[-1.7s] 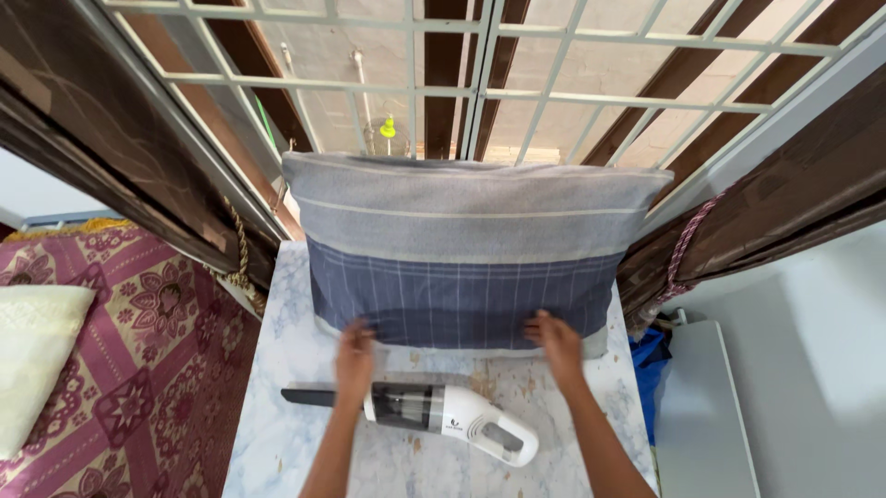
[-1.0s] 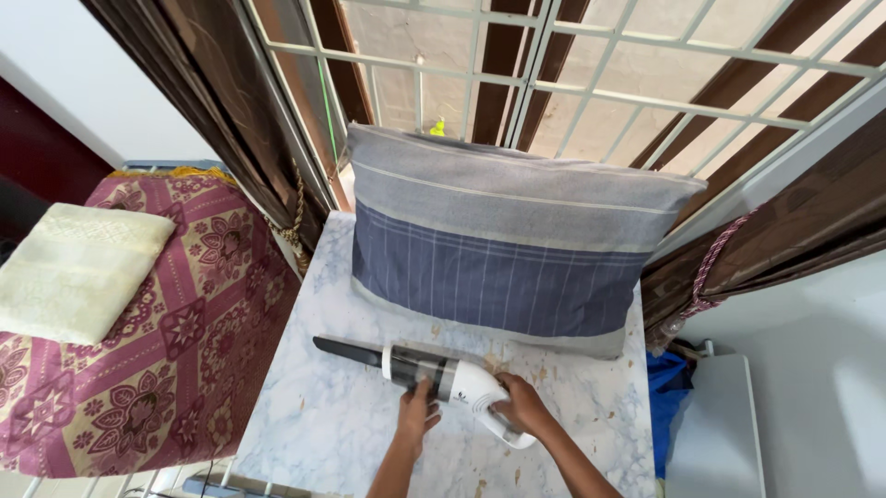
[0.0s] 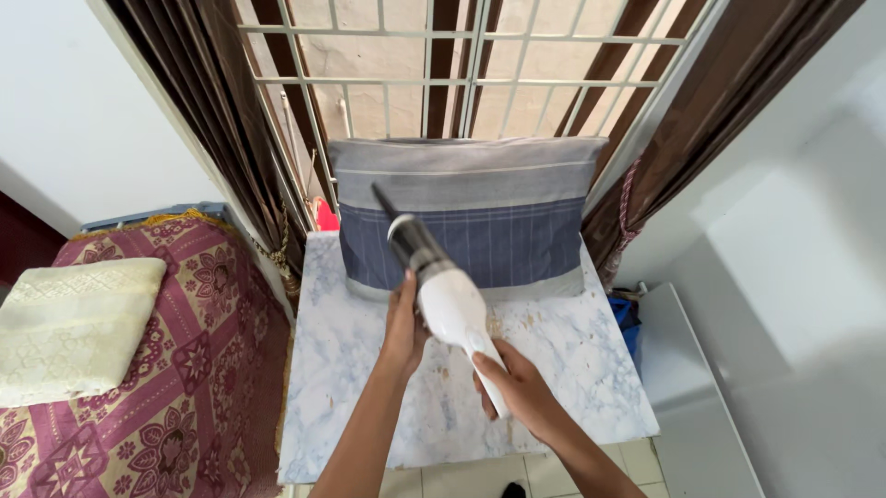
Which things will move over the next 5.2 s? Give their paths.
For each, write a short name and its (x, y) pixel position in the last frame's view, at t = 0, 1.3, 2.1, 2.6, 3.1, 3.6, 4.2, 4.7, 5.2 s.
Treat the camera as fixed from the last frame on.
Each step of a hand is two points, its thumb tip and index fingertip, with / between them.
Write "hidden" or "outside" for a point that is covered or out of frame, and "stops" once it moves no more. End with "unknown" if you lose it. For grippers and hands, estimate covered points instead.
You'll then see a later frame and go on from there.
white handheld vacuum cleaner: (440, 285) (444, 223) (434, 211) (525, 219) (508, 226) (423, 226) (445, 223) (530, 231) (495, 226)
left hand: (406, 275)/(423, 277) (413, 263)/(442, 258) (405, 251)/(433, 249) (490, 249)/(512, 251) (474, 258)/(487, 246) (392, 267)/(420, 264) (414, 259)/(437, 259) (491, 257)/(513, 265) (460, 257)/(482, 258)
right hand: (478, 354)/(470, 354) (457, 270)/(447, 285) (453, 257)/(438, 271) (534, 267)/(517, 277) (519, 274)/(502, 283) (430, 274)/(424, 295) (458, 270)/(447, 287) (532, 279)/(517, 290) (501, 272)/(491, 291)

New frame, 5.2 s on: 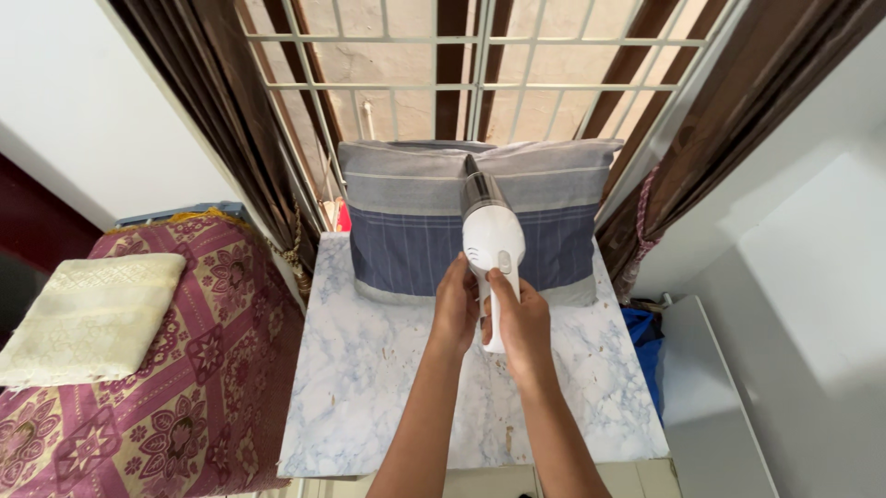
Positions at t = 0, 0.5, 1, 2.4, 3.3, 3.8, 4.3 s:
white handheld vacuum cleaner: (490, 225) (420, 217) (386, 212) (552, 214) (463, 217) (407, 210) (362, 207)
left hand: (459, 257)/(482, 258) (393, 255)/(424, 254) (364, 256)/(392, 250) (518, 244)/(539, 250) (432, 253)/(459, 255) (378, 245)/(410, 249) (335, 243)/(371, 252)
right hand: (495, 272)/(485, 291) (423, 261)/(421, 284) (389, 259)/(385, 274) (557, 257)/(544, 275) (463, 261)/(456, 283) (399, 255)/(395, 277) (346, 253)/(343, 275)

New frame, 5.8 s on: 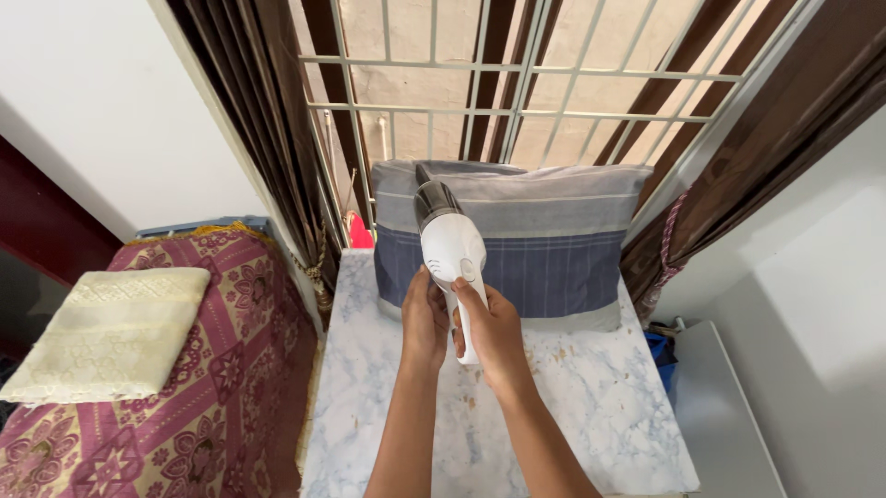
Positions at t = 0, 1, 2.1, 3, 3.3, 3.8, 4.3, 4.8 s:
white handheld vacuum cleaner: (448, 232) (558, 240) (461, 234) (398, 256) (421, 259) (501, 260) (558, 266) (496, 258)
left hand: (420, 270)/(444, 269) (523, 267)/(544, 271) (428, 270)/(455, 270) (371, 293)/(412, 293) (394, 298)/(429, 292) (466, 295)/(490, 288) (524, 289)/(543, 296) (464, 289)/(488, 289)
right hand: (460, 281)/(450, 300) (564, 282)/(551, 299) (463, 280)/(455, 301) (404, 305)/(398, 319) (429, 313)/(420, 317) (508, 310)/(496, 331) (563, 316)/(551, 333) (504, 311)/(493, 330)

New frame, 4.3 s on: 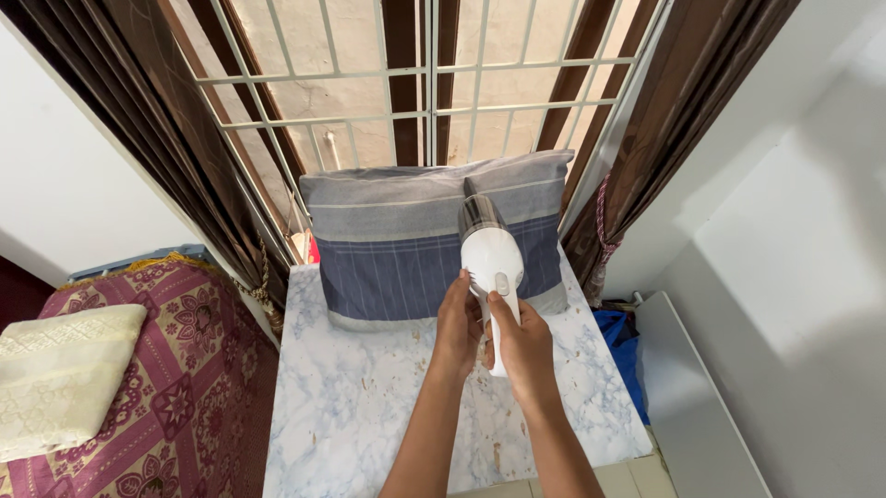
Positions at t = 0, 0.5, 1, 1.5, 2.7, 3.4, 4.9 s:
white handheld vacuum cleaner: (489, 248) (427, 247) (359, 254) (394, 250) (437, 259) (371, 257) (376, 249)
left hand: (461, 275)/(483, 279) (400, 281)/(428, 278) (336, 293)/(379, 291) (367, 285)/(404, 285) (419, 291)/(427, 283) (354, 296)/(368, 288) (360, 290)/(371, 279)
right hand: (494, 295)/(487, 313) (435, 296)/(429, 317) (363, 305)/(359, 316) (400, 302)/(394, 308) (457, 309)/(441, 320) (385, 304)/(375, 318) (398, 293)/(388, 306)

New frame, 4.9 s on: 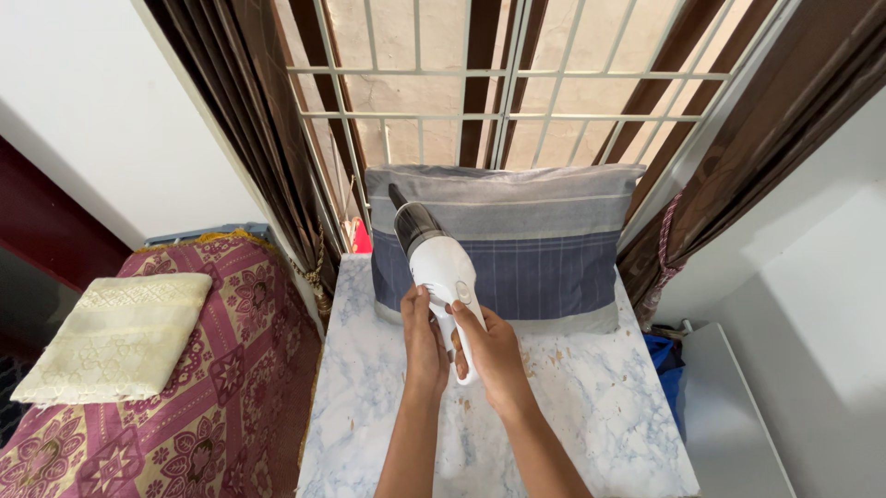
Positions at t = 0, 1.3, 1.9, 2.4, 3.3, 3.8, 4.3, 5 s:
white handheld vacuum cleaner: (438, 255) (570, 266) (495, 260) (436, 258) (387, 280) (405, 308) (403, 283) (398, 285)
left hand: (417, 294)/(426, 283) (539, 294)/(551, 293) (467, 293)/(484, 288) (405, 294)/(429, 291) (356, 300)/(401, 307) (383, 330)/(420, 325) (376, 309)/(419, 300) (372, 310)/(412, 299)
right hand: (459, 303)/(445, 315) (577, 316)/(564, 334) (502, 312)/(493, 332) (433, 315)/(427, 335) (365, 349)/(389, 339) (411, 370)/(433, 360) (410, 349)/(432, 337) (404, 352)/(427, 339)

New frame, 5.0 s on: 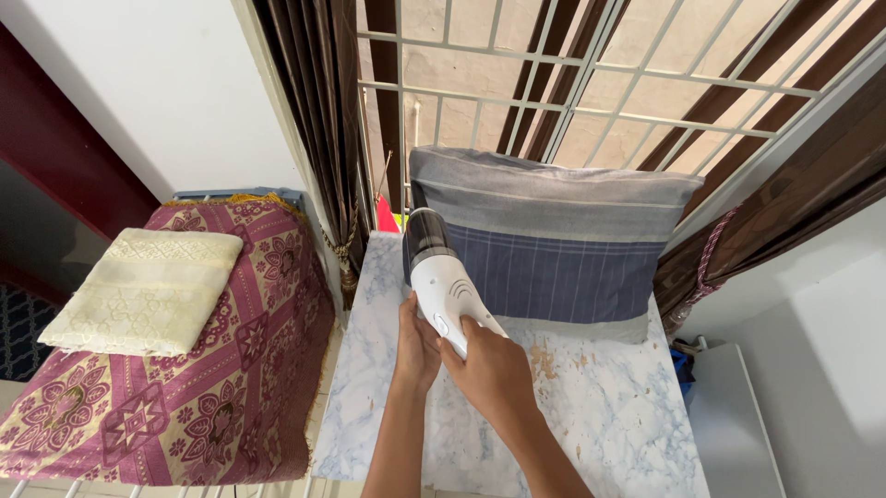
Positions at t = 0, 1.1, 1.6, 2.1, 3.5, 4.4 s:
left hand: (408, 295)/(447, 288) (420, 284)/(420, 273) (424, 308)/(420, 302) (417, 312)/(416, 306) (419, 297)/(426, 284) (419, 310)/(422, 299)
right hand: (443, 343)/(464, 332) (454, 334)/(475, 317) (456, 356)/(474, 338) (448, 355)/(467, 338) (452, 346)/(472, 325) (450, 358)/(470, 338)

